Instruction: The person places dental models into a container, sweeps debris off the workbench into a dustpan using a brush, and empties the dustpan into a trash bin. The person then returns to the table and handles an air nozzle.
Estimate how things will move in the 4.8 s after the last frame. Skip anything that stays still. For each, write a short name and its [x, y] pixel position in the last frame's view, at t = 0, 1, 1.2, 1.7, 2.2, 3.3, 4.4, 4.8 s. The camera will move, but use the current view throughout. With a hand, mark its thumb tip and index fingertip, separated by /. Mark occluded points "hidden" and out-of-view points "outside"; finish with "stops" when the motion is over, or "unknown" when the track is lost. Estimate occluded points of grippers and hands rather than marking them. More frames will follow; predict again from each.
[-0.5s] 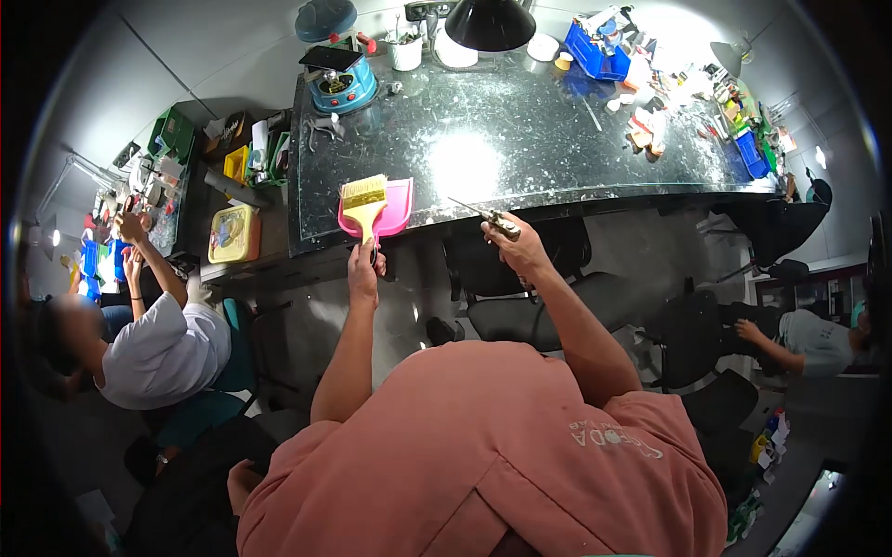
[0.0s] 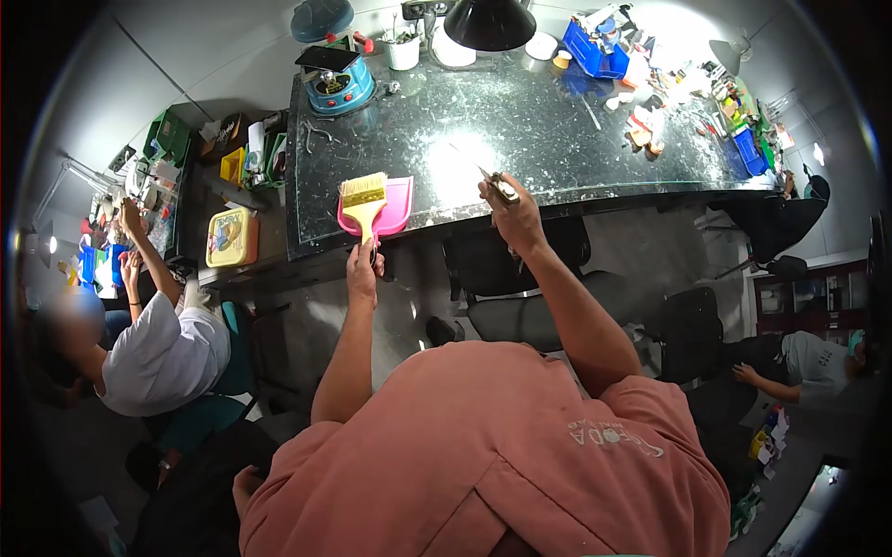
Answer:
metal air nozzle: [499, 187] [689, 247] [708, 355] [649, 323] [735, 294] [578, 352] [758, 325] [747, 342]
pink dustpan: [390, 207] [398, 182] stops
yellow paint brush: [364, 205] [374, 166] stops
left hand: [369, 239]/[377, 246] [383, 261]/[375, 271] [434, 330]/[420, 329] [476, 362]/[470, 359] [551, 396]/[536, 402] [467, 416]/[470, 415] [488, 397]/[482, 397] [516, 407]/[501, 405]
right hand: [481, 188]/[488, 189] [686, 234]/[662, 227] [718, 373]/[689, 367] [644, 342]/[640, 340] [722, 305]/[721, 298] [574, 367]/[580, 362] [766, 335]/[752, 343] [747, 350]/[738, 341]

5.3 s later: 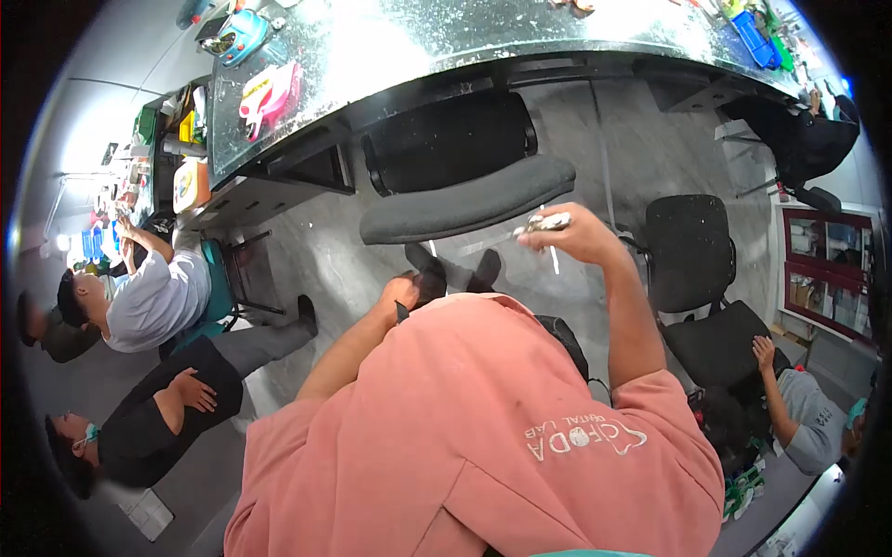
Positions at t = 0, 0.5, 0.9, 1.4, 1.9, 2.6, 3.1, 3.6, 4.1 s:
metal air nozzle: [546, 223] [454, 142] [316, 102] [354, 74] [554, 102] [571, 86] [550, 92] [542, 97] hidden
left hand: [417, 288]/[416, 285] [361, 263]/[358, 269] [254, 184]/[254, 186] [264, 121]/[273, 117] [260, 110]/[263, 108] [322, 282]/[325, 288] [295, 244]/[300, 250] [222, 222]/[226, 223] [192, 176]/[180, 184]
right hand: [526, 244]/[534, 242] [446, 149]/[463, 146] [309, 108]/[325, 103] [341, 72]/[357, 67] [547, 93]/[541, 96] [571, 76]/[569, 77] [548, 100]/[556, 101] [537, 103]/[554, 112] [505, 168]/[536, 169]

